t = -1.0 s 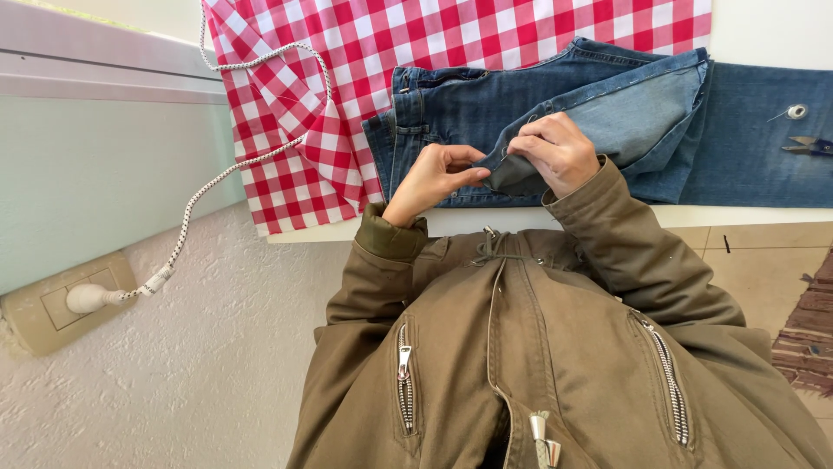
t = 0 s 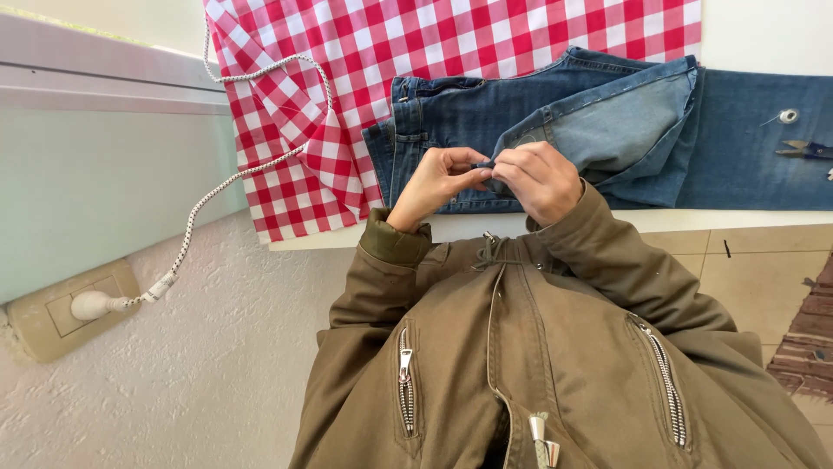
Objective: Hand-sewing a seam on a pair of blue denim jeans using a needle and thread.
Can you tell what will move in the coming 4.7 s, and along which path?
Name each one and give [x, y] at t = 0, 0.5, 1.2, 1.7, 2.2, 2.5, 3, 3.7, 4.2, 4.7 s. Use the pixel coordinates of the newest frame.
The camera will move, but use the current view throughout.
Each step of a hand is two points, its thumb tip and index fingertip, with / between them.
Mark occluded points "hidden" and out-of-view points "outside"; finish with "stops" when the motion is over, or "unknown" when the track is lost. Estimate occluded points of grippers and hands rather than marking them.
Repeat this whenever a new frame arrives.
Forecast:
sewing needle with white thread: [493, 164] [485, 165] [553, 220] [504, 161] [500, 157] [493, 160] [492, 160] [505, 154] [499, 157] [484, 160]
left hand: [486, 170]/[491, 165] [483, 164]/[487, 159] [470, 156]/[474, 151] [476, 166]/[478, 159] [478, 167]/[476, 163] [476, 166]/[476, 164] [482, 164]/[482, 163] [477, 161]/[485, 156] stops
right hand: [502, 173]/[498, 163] [492, 183]/[488, 174] [576, 243]/[580, 248] [525, 157]/[518, 152] [523, 162]/[511, 150] [512, 168]/[501, 155] [508, 165]/[497, 154] [522, 152]/[518, 146] [509, 158]/[509, 154] [493, 177]/[483, 165]

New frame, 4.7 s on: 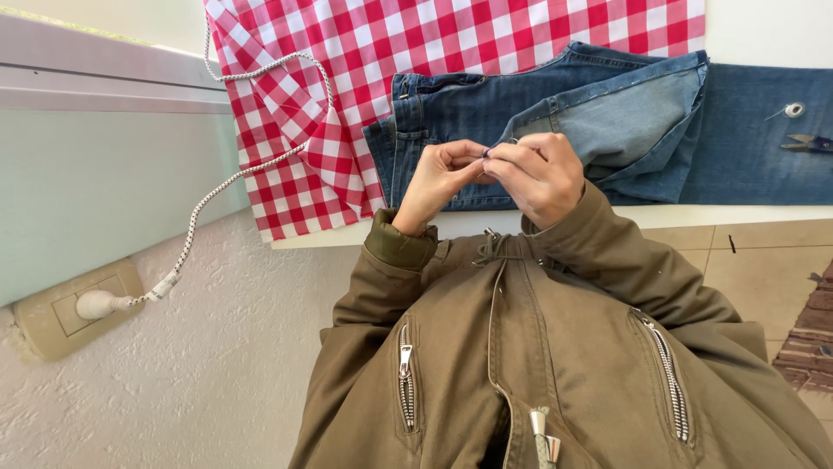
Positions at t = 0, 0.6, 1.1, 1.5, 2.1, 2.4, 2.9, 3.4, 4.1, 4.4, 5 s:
blue denim jeans: [596, 129] [595, 133] [598, 137] [595, 140] [593, 137] [600, 138] [607, 141] [590, 144] [582, 151] [592, 151] [580, 156]
sewing needle with white thread: [487, 156] [489, 236] hidden hidden hidden hidden hidden hidden hidden hidden hidden
left hand: [485, 163]/[493, 158] [454, 149]/[459, 147] [440, 132]/[456, 135] [466, 160]/[461, 161] [484, 154]/[474, 141] [483, 154]/[475, 143] [510, 143]/[509, 130] [507, 146]/[510, 134] [546, 139]/[543, 128] [552, 142]/[549, 123] [581, 133]/[575, 124]
right hand: [496, 173]/[486, 162] [505, 251]/[502, 248] [491, 153]/[491, 146] [482, 155]/[481, 151] [497, 146]/[503, 144] [522, 142]/[524, 138] [531, 138]/[536, 135] [553, 135]/[558, 132] [560, 133]/[566, 130] [626, 122]/[635, 119] [596, 129]/[601, 127]

